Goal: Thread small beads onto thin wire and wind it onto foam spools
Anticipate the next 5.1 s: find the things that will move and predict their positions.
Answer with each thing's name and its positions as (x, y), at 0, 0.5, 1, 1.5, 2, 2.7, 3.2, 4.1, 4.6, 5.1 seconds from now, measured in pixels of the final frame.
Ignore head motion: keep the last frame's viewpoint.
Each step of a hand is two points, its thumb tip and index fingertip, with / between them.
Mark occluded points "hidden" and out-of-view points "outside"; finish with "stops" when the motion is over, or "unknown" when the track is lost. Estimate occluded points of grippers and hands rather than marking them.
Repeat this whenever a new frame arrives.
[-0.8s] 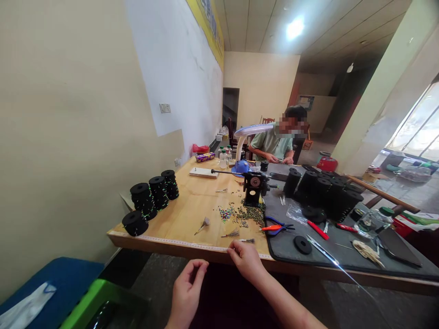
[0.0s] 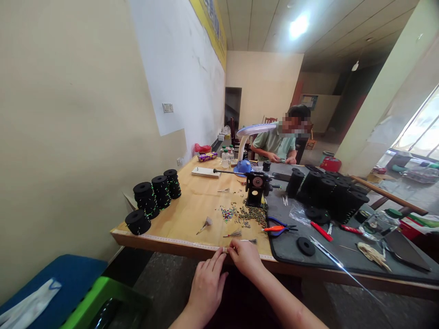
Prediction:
thin beaded wire: hidden hidden hidden hidden (258, 266) (266, 270) (268, 271) (265, 276) (267, 273) (270, 274)
left hand: (222, 271)/(227, 254) (225, 267)/(227, 251) (225, 265)/(227, 251) (226, 263)/(227, 250) (259, 264)/(256, 273) (259, 265)/(255, 274) (259, 267)/(255, 274) (262, 271)/(257, 277) stops
right hand: (231, 247)/(231, 251) (236, 250)/(235, 252) (255, 252)/(252, 254) (258, 255)/(256, 257) (262, 269)/(257, 266) (283, 278)/(276, 279) (284, 277)/(280, 281) (273, 278)/(271, 282) (276, 276)/(274, 284) (280, 280)/(278, 288)

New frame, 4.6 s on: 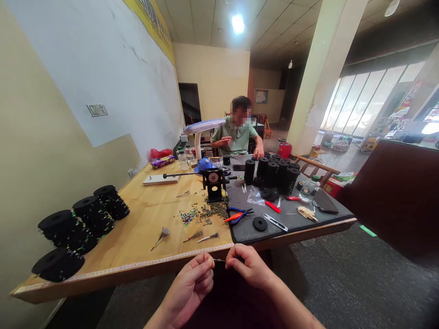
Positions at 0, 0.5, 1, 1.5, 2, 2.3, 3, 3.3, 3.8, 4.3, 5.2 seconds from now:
thin beaded wire: (219, 260) (223, 260) (222, 261) (222, 261) (222, 262) (223, 261) (222, 262) (223, 262) (222, 264) (223, 265) (217, 281)
left hand: (211, 259)/(210, 267) (214, 259)/(212, 267) (217, 260)/(215, 267) (215, 259)/(211, 267) (217, 260)/(214, 268) (216, 260)/(213, 267) (218, 260)/(213, 269) (218, 260)/(214, 268) (221, 263)/(217, 271) (220, 261)/(215, 270) (209, 286)/(205, 295)
right hand: (229, 260)/(229, 267) (233, 262)/(233, 269) (230, 265)/(226, 265) (231, 264)/(232, 269) (227, 265)/(228, 268) (230, 265)/(230, 270) (226, 263)/(227, 269) (227, 264)/(228, 270) (225, 265)/(225, 269) (224, 265)/(224, 272) (256, 222)/(264, 220)

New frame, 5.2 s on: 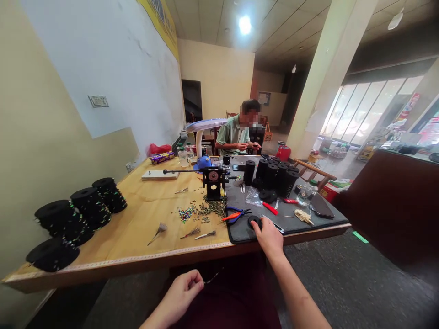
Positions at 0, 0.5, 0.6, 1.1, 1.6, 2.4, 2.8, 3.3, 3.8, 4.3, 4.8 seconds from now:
thin beaded wire: (212, 278) (211, 279) (211, 277) (206, 282) (205, 273) (206, 270) (208, 268) stops
left hand: (205, 282)/(200, 291) (199, 289)/(197, 296) (199, 288)/(196, 295) (202, 281)/(196, 292) (196, 275)/(194, 285) (197, 271)/(195, 280) (197, 269)/(195, 278) (198, 269)/(194, 278) (199, 268)/(196, 278) stops
right hand: (253, 222)/(261, 220) (253, 222)/(260, 218) (254, 222)/(260, 218) (220, 269)/(216, 259) (217, 274)/(213, 274) (219, 272)/(213, 273) (222, 270)/(220, 275) (219, 278)/(215, 268) (221, 271)/(219, 274) (219, 271)/(213, 271) (221, 269)/(216, 268)

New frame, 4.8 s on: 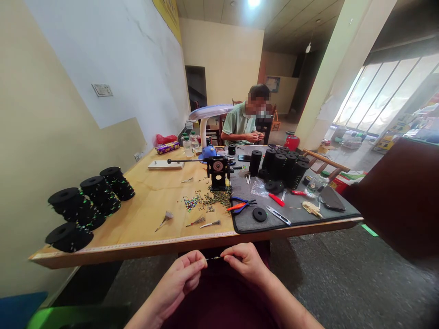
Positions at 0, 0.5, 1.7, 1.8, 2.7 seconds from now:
left hand: (206, 260)/(204, 268) (213, 257)/(210, 265) (211, 253)/(208, 259) (211, 253)/(208, 260) (215, 254)/(211, 262)
right hand: (226, 258)/(221, 257) (222, 259)/(213, 251) (229, 255)/(225, 258) (226, 256)/(222, 257) (224, 258)/(221, 257)

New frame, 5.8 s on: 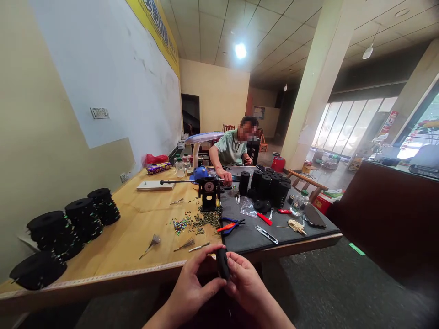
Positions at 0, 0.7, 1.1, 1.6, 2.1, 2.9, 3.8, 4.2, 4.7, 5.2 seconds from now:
black foam spool: (222, 264) (218, 272) (211, 262) (213, 285) (216, 270) (220, 269) (217, 275) (222, 275) (223, 281) (225, 282)
thin beaded wire: hidden hidden hidden (213, 299) (216, 290) (220, 280) hidden hidden hidden hidden
left hand: (223, 279)/(221, 246) (216, 284)/(220, 258) (213, 269)/(214, 252) (206, 282)/(211, 273) (217, 269)/(215, 265) (219, 269)/(218, 264) (217, 267)/(215, 271) (222, 267)/(220, 268) (226, 275)/(221, 272) (226, 275)/(223, 270)
right hand: (228, 257)/(221, 260) (222, 259)/(226, 264) (219, 273)/(222, 279) (223, 267)/(222, 273) (222, 271)/(222, 269) (224, 275)/(221, 272) (227, 266)/(228, 276) (225, 266)/(224, 269) (226, 269)/(224, 275) (229, 269)/(228, 275)

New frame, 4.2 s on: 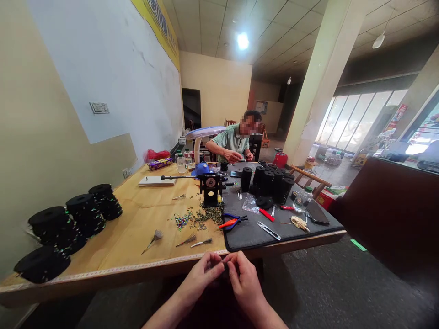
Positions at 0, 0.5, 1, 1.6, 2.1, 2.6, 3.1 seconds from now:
black foam spool: (224, 272) (225, 278) (227, 279) (228, 276) (224, 279) (224, 284) (222, 278)
left hand: (224, 264)/(222, 265) (228, 272)/(223, 269) (228, 272)/(225, 266) (227, 277)/(226, 262) (226, 272)/(228, 264) (226, 277)/(227, 270) (220, 276)/(216, 272)
right hand: (228, 262)/(226, 266) (228, 265)/(226, 271) (232, 265)/(230, 271) (230, 263)/(230, 271) (229, 267)/(228, 274) (224, 265)/(226, 274) (237, 251)/(235, 259)

